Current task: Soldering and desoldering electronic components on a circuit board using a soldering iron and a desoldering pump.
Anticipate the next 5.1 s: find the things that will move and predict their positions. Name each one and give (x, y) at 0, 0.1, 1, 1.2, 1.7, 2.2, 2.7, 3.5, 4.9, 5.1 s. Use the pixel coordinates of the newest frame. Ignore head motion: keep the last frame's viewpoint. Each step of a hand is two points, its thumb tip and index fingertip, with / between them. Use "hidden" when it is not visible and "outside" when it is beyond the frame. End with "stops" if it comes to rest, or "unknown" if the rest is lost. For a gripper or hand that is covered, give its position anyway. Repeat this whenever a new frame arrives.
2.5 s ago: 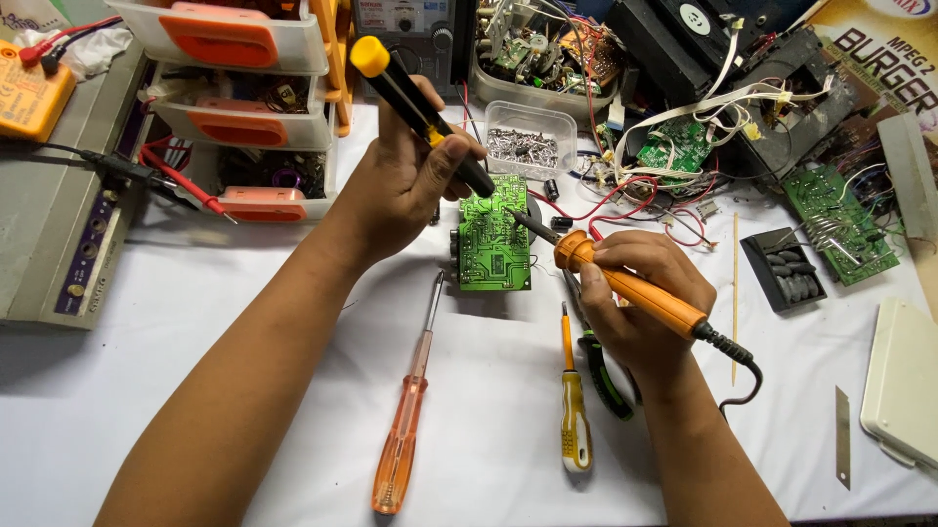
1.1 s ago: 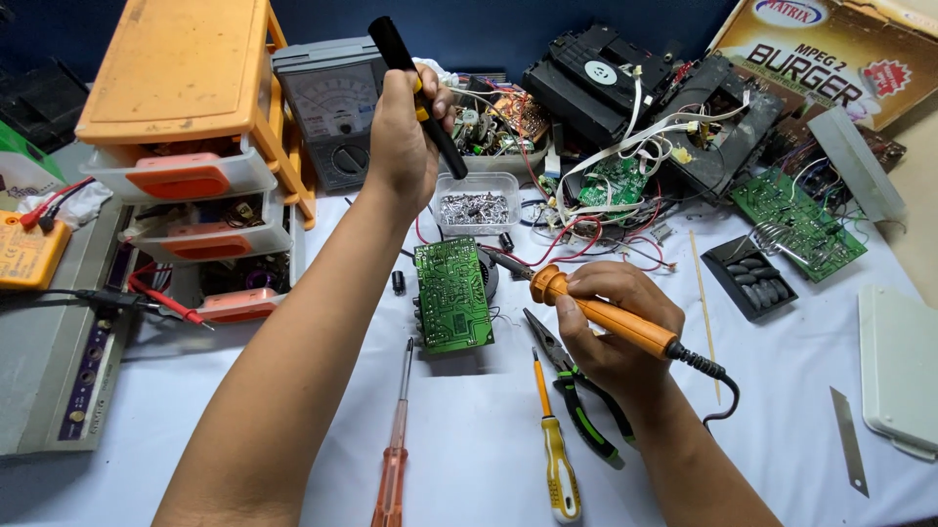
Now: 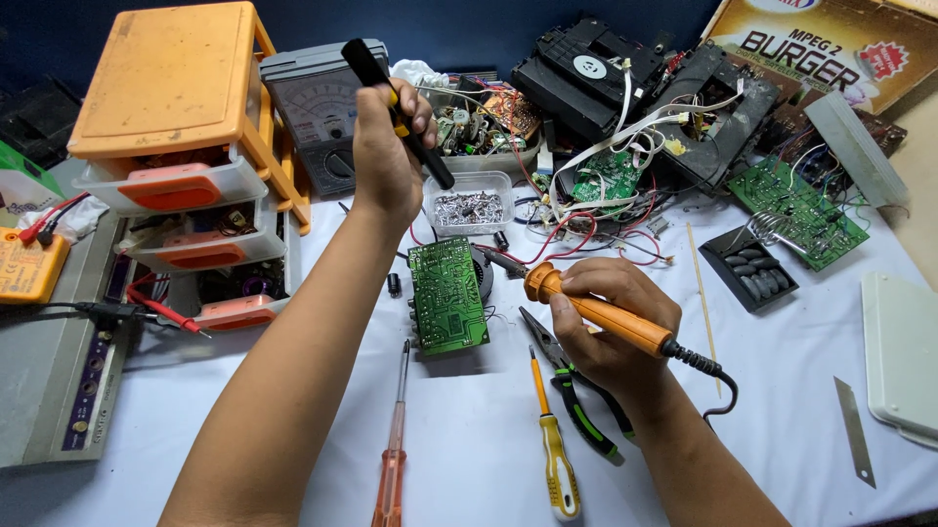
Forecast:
black and yellow desoldering pump: (399, 114) (400, 118) (340, 195) (340, 196) (356, 200) (355, 199) (355, 198) (352, 199) (335, 199) (321, 194)
orange soldering iron: (589, 307) (589, 307) (572, 304) (574, 295) (568, 292) (570, 283) (569, 283) (554, 301) (576, 288) (580, 288)
left hand: (378, 83)/(408, 108) (390, 93)/(408, 111) (350, 203)/(350, 173) (358, 199)/(358, 182) (375, 200)/(372, 190) (374, 200)/(374, 189) (375, 200)/(374, 189) (375, 201)/(374, 191) (357, 201)/(353, 187) (350, 195)/(333, 175)
right hand: (561, 292)/(567, 289) (561, 291)/(568, 288) (544, 291)/(553, 291) (553, 287)/(558, 285) (547, 284)/(553, 281) (552, 276)/(554, 272) (551, 277)/(554, 272) (535, 290)/(542, 288) (556, 280)/(561, 278) (560, 277)/(565, 274)

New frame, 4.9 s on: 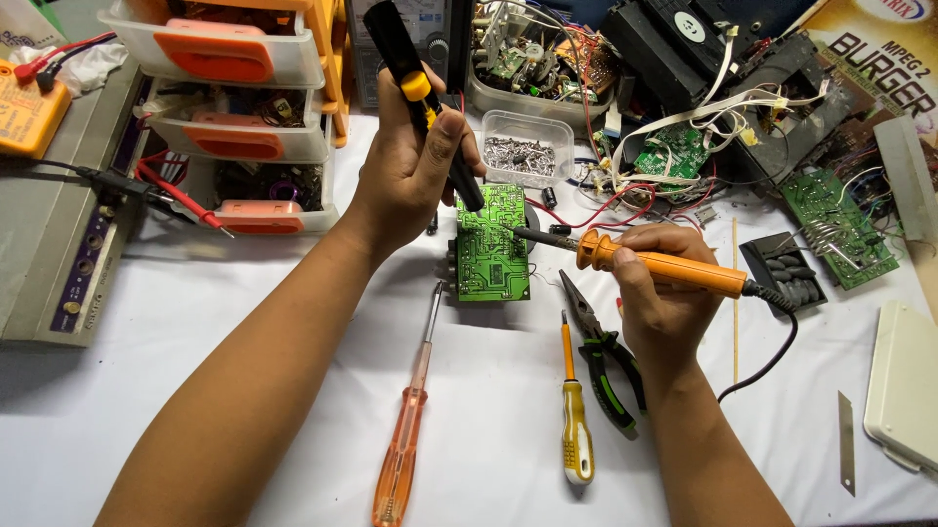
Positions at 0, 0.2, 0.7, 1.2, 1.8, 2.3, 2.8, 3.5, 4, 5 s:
black and yellow desoldering pump: (425, 107) (411, 98) (379, 85) (407, 100) (425, 111) stops
orange soldering iron: (645, 262) (650, 263) (641, 255) (625, 261) (614, 265) stops
left hand: (454, 115)/(444, 99) (446, 106)/(428, 79) (411, 91)/(407, 71) (437, 108)/(429, 98) (458, 123)/(449, 111) (458, 121)/(449, 111) (460, 121)/(449, 111) (454, 116)/(442, 104) (454, 118)/(443, 108) (459, 123)/(447, 112)
right hand: (625, 250)/(631, 248) (631, 247)/(637, 246) (626, 243)/(631, 238) (603, 251)/(609, 245) (595, 254)/(600, 248) stops

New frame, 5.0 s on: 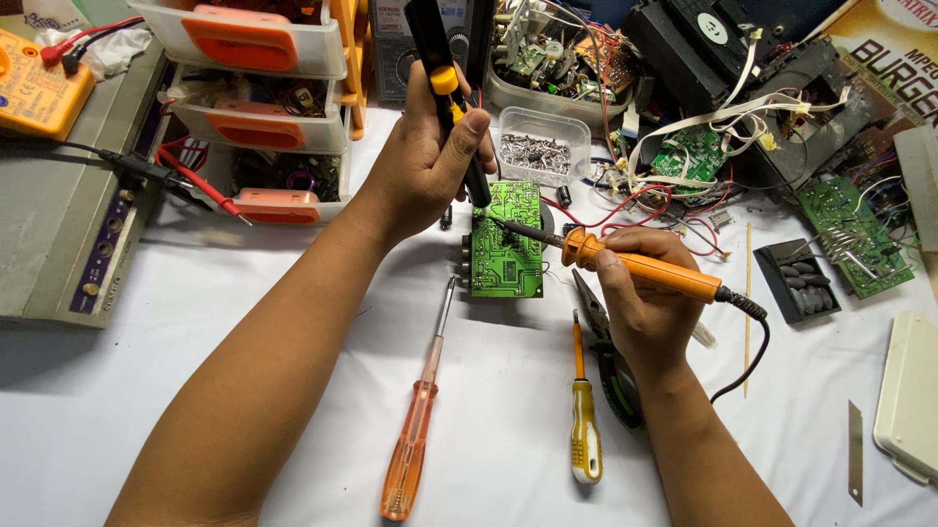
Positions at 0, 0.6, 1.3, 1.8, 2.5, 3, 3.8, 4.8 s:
black and yellow desoldering pump: (448, 101) (454, 105) (417, 73) (463, 31) (525, 27) (518, 11) (522, 35) (530, 10)
orange soldering iron: (627, 265) (626, 264) (653, 259) (699, 252) (723, 248) stops
left hand: (482, 114)/(469, 103) (488, 121)/(476, 105) (452, 87)/(445, 68) outside/(474, 23) outside/(540, 21) outside/(534, 3) outside/(536, 21) (546, 7)/outside
right hand: (609, 251)/(614, 247) (606, 252)/(612, 246) (634, 244)/(638, 240) (693, 232)/(695, 233) (711, 232)/(717, 228) (711, 230)/(718, 228) (703, 232)/(709, 228) (702, 234)/(709, 229)

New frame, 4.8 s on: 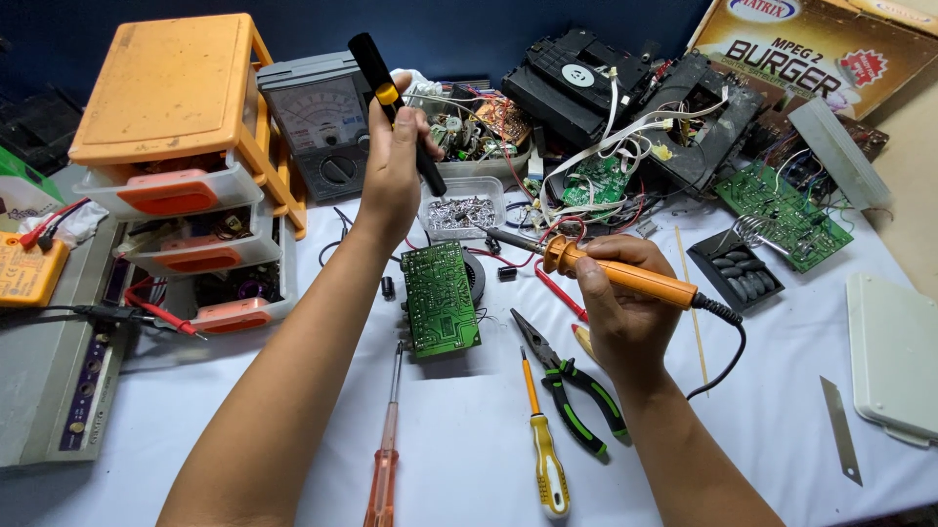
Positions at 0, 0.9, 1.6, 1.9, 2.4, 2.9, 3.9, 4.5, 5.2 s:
black and yellow desoldering pump: (397, 114) (396, 139) (394, 120) (400, 139) (399, 136) (358, 124) (305, 191) (325, 197) (330, 197)
orange soldering iron: (607, 271) (606, 270) (605, 272) (605, 271) (606, 272) (606, 271) (584, 278) stops
left hand: (404, 111)/(410, 79) (384, 117)/(405, 135) (404, 113)/(406, 87) (333, 106)/(409, 141) (390, 114)/(408, 128) (372, 133)/(375, 106) (322, 192)/(333, 193) (347, 200)/(348, 187) (351, 203)/(355, 195)
right hand: (587, 260)/(593, 254) (588, 260)/(592, 255) (587, 260)/(591, 254) (586, 261)/(591, 254) (586, 261)/(591, 254) (586, 258)/(590, 254) (567, 271)/(571, 264) stops

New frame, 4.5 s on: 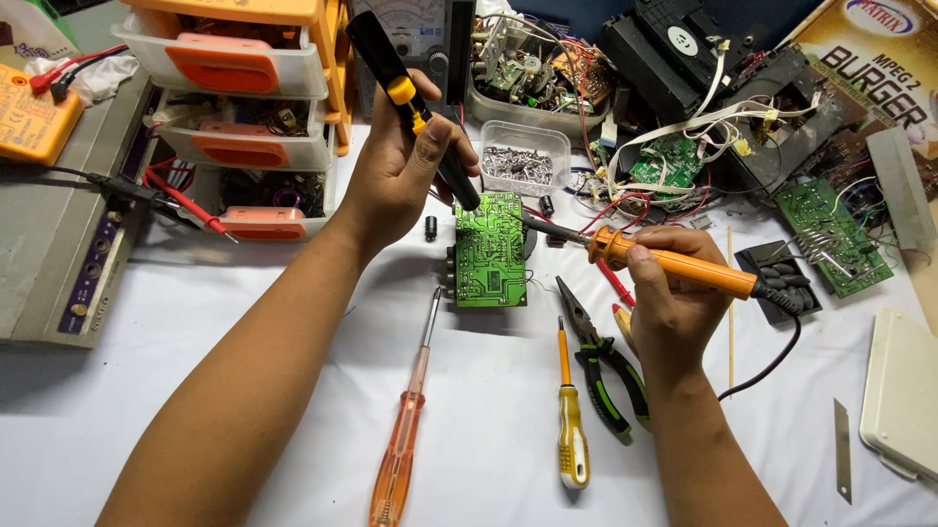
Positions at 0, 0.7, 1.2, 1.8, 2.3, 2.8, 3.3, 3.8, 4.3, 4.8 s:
black and yellow desoldering pump: (415, 111) (418, 113) (433, 123) (448, 130) stops
left hand: (443, 120)/(439, 106) (444, 125)/(442, 118) (461, 139)/(458, 128) (475, 147)/(474, 136) stops

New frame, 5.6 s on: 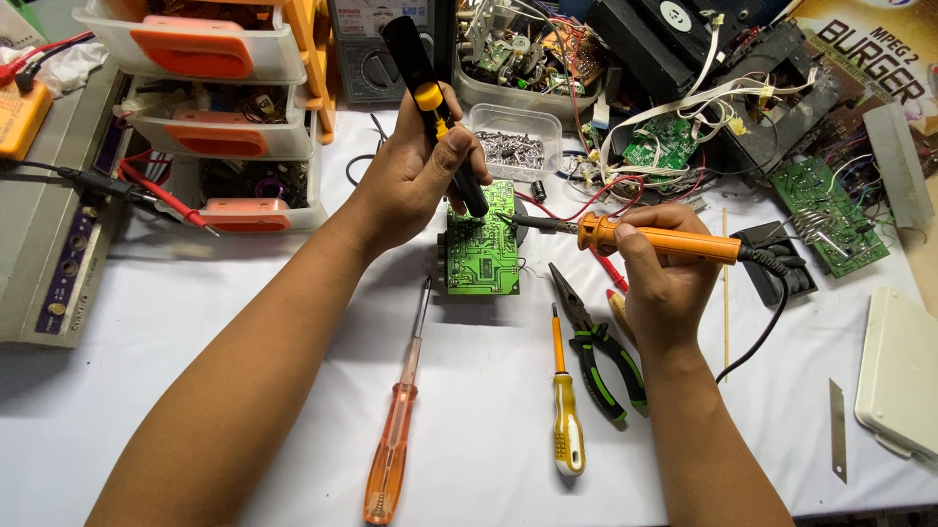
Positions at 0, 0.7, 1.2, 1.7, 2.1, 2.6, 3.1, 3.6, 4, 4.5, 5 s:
black and yellow desoldering pump: (435, 117) (435, 117) (437, 117) (437, 117) (435, 116) (451, 126) (444, 120) (413, 57) (516, 6) (484, 22) (473, 14)
orange soldering iron: (643, 239) (644, 238) (643, 238) (645, 237) (645, 237) (646, 236) (646, 236) (675, 237) (687, 235) stops
left hand: (464, 131)/(462, 122) (465, 132)/(462, 123) (466, 132)/(463, 124) (466, 134)/(463, 123) (466, 133)/(462, 120) (482, 150)/(476, 125) (475, 141)/(471, 124) (444, 67)/(433, 38) outside/(512, 13) outside/(501, 1) outside/(484, 4)
right hand: (628, 228)/(628, 226) (630, 227)/(628, 227) (629, 226)/(628, 225) (631, 226)/(631, 225) (630, 226)/(629, 225) (630, 225)/(630, 225) (630, 223)/(630, 223) (658, 223)/(657, 223) (671, 221)/(670, 222) stops

